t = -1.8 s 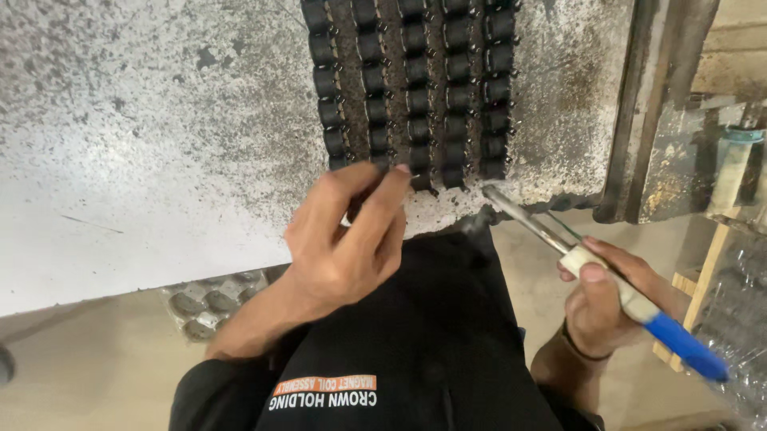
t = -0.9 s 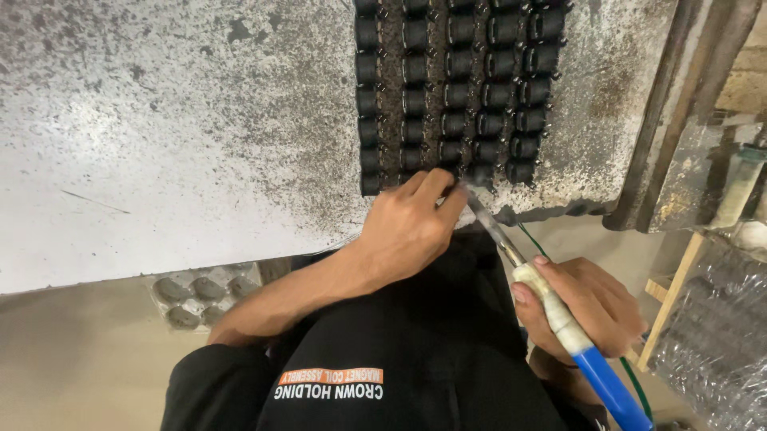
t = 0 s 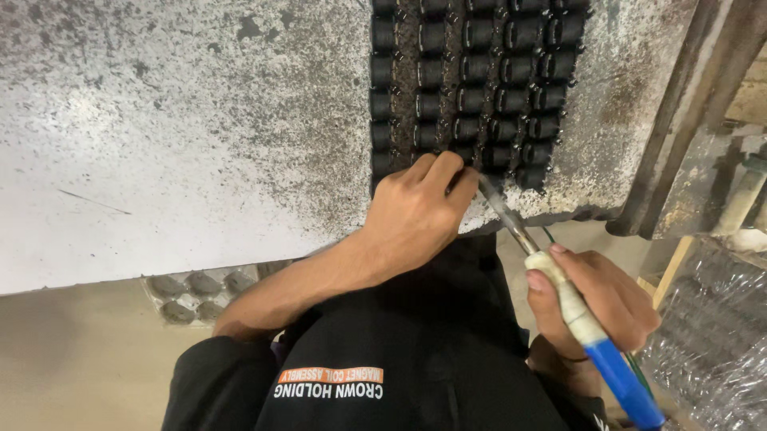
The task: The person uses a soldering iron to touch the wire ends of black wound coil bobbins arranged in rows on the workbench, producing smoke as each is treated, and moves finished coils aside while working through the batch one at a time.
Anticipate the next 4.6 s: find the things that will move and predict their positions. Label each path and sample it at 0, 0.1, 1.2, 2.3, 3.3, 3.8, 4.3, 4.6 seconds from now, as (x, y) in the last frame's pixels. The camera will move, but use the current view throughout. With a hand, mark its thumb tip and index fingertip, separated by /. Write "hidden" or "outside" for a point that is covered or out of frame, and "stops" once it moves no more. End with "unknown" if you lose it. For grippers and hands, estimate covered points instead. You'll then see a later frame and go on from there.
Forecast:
blue-handled soldering iron: (568, 299) (554, 303) (591, 265) (648, 217) (624, 185) (667, 181) stops
thin solder wire: hidden hidden hidden (494, 104) hidden hidden (343, 213) (341, 216)
left hand: (454, 202)/(466, 176) (456, 203)/(469, 177) (457, 176)/(472, 141) (453, 140)/(482, 93) (467, 114)/(487, 69) (469, 59)/(494, 28) (485, 39)/outside (487, 41)/outside
right hand: (536, 265)/(560, 245) (526, 271)/(553, 253) (556, 239)/(584, 217) (614, 194)/(640, 169) (587, 161)/(615, 134) (684, 174)/(710, 157) (678, 177)/(705, 160) (674, 178)/(710, 166)

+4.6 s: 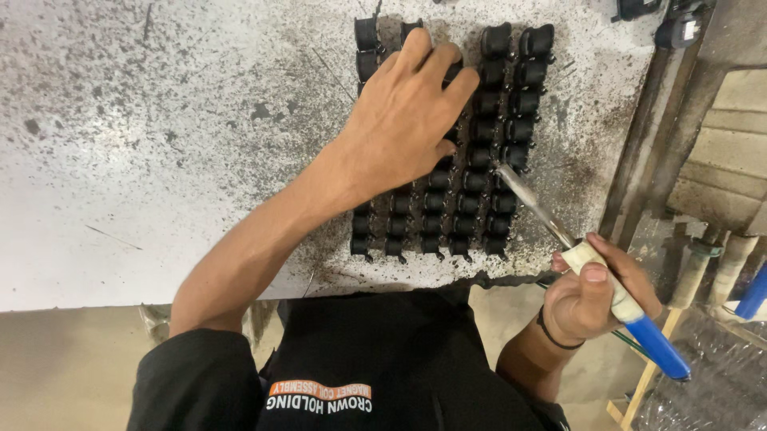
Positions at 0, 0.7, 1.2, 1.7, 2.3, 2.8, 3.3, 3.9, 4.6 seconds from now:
blue-handled soldering iron: (596, 271) (588, 269) (588, 266) (606, 142) (603, 134) (599, 134) (625, 171) (585, 174) (581, 178)
thin solder wire: (312, 278) (322, 178) (323, 185) (330, 204) (336, 213) (344, 214) (332, 189) (316, 252) (349, 233)
black coil bobbin: (448, 14) (458, 33) (451, 34) (448, 28) hidden hidden hidden (452, 37) (452, 37)
left hand: (446, 142)/(465, 72) (445, 29)/(443, 6) (451, 37)/(456, 6) (423, 52)/(437, 36) (436, 62)/(453, 36) (450, 65)/(471, 24) (450, 18)/outside (419, 85)/(435, 68) (442, 101)/(454, 73)
right hand: (601, 268)/(633, 260) (597, 268)/(626, 258) (594, 263)/(616, 249) (591, 130)/(623, 116) (578, 130)/(627, 109) (555, 110)/(573, 93) (614, 154)/(628, 135) (562, 157)/(582, 141) (539, 149)/(566, 127)

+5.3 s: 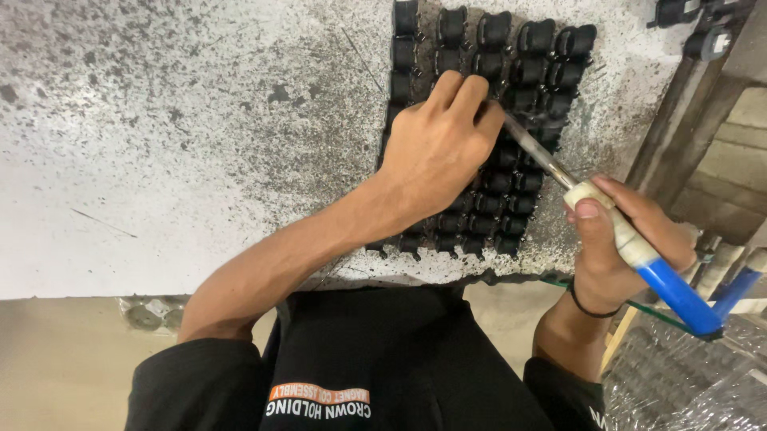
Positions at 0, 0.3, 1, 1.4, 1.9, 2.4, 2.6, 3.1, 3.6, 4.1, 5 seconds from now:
blue-handled soldering iron: (609, 219) (608, 226) (594, 251) (591, 259) (529, 333) (483, 370) (481, 375) (502, 395) (498, 354) (496, 372) (495, 344)
thin solder wire: (339, 263) hidden hidden hidden hidden (286, 295) (289, 294) (349, 271) (409, 248) hidden hidden
left hand: (472, 130)/(485, 108) (477, 138)/(490, 117) (463, 162)/(477, 137) (472, 165)/(484, 144) (373, 241)/(390, 219) (374, 282)/(389, 261) (383, 287)/(394, 265) (377, 285)/(387, 269) (387, 265)/(401, 242) (390, 271)/(404, 251) (392, 248)/(407, 227)
right hand: (584, 201)/(605, 183) (572, 196)/(600, 182) (582, 238)/(592, 219) (559, 227)/(586, 212) (530, 337)/(540, 303) (475, 367)/(490, 339) (472, 366)/(489, 341) (483, 372)/(500, 345) (482, 343)/(495, 320) (477, 346)/(495, 324) (478, 325)/(495, 298)

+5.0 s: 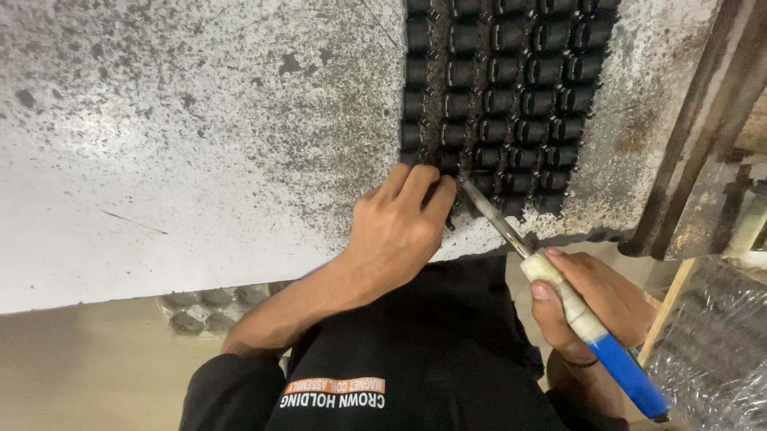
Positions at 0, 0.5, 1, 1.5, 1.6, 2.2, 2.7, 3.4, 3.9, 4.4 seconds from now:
blue-handled soldering iron: (563, 297) (589, 303) (589, 259) (579, 266) (578, 262) (622, 264) (593, 223) (622, 194) (611, 192) (575, 213)
thin solder wire: hidden hidden (464, 152) (464, 147) (464, 149) (466, 152) (475, 115) (485, 42) (481, 79) (423, 137)
left hand: (433, 208)/(448, 181) (439, 203)/(456, 172) (436, 177)/(450, 149) (441, 173)/(448, 147) (443, 170)/(450, 145) (431, 184)/(451, 141) (445, 147)/(454, 116) (429, 110)/(452, 54) (451, 113)/(461, 81) (453, 124)/(468, 90)
right hand: (540, 279)/(556, 247) (561, 274)/(578, 244) (577, 250)/(585, 222) (559, 248)/(578, 221) (557, 247)/(575, 220) (584, 238)/(598, 209) (577, 209)/(594, 185) (616, 188)/(639, 158) (596, 180)/(610, 150) (543, 193)/(575, 156)

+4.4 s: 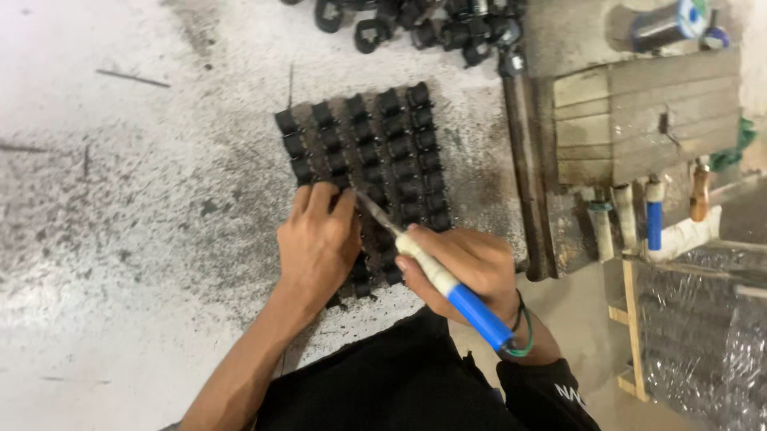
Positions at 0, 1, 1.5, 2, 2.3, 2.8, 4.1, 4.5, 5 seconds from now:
blue-handled soldering iron: (431, 268) (454, 215) (438, 217) (453, 183) (440, 179) (439, 180) (434, 142) (439, 140) (570, 227)
thin solder wire: (323, 238) (251, 350) (283, 332) (244, 327) (257, 331) (255, 343) (264, 337) (262, 327) (258, 311)
left hand: (346, 222)/(347, 198) (326, 192)/(333, 168) (339, 190)/(341, 168) (311, 158)/(319, 127) (329, 162)/(331, 147) (328, 162)/(329, 139) (326, 131)/(329, 118) (322, 118)/(313, 110) (314, 112)/(313, 110)
right hand: (408, 260)/(416, 230) (445, 211)/(447, 189) (424, 213)/(430, 184) (450, 179)/(449, 163) (430, 173)/(434, 156) (426, 173)/(433, 151) (413, 135)/(416, 117) (411, 130)/(415, 115) (559, 220)/(560, 198)

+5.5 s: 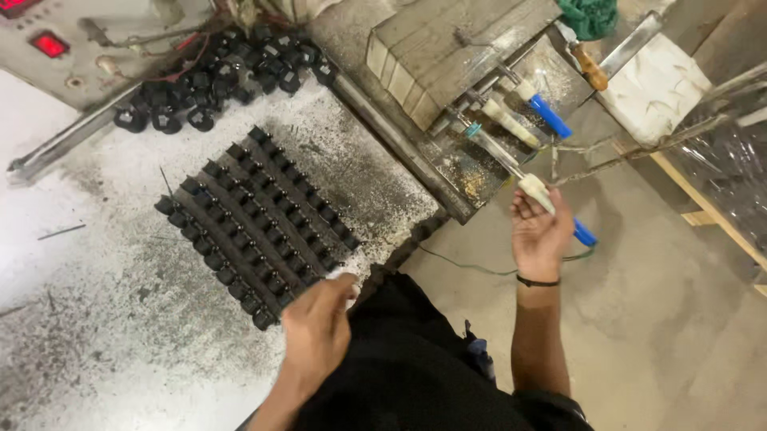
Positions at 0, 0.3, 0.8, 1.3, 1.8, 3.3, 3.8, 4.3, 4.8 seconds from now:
blue-handled soldering iron: (535, 190) (459, 142) (456, 156) stops
cream-handled soldering iron with teal collar: (475, 131) (475, 131) (513, 154) (493, 234) (306, 249) (334, 335) (357, 306) (321, 324) (348, 286)
thin solder wire: (313, 314) (387, 296) (404, 291) (421, 286) hidden (201, 412) (228, 363) (255, 316) (221, 291)
left hand: (339, 292)/(348, 277) (377, 307)/(386, 292) (394, 305)/(401, 292) (414, 293)/(421, 284) (324, 279)/(331, 269) (262, 341)/(258, 320) (211, 342)/(204, 310) (248, 326)/(243, 304) (219, 314)/(208, 288)
right hand: (554, 189)/(532, 178) (471, 177)/(472, 161) (521, 171)/(533, 161) (494, 249)/(505, 233) (346, 344)/(338, 281) (317, 340)/(313, 317) (337, 312)/(344, 286) (305, 328)/(300, 303) (330, 292)/(334, 266)

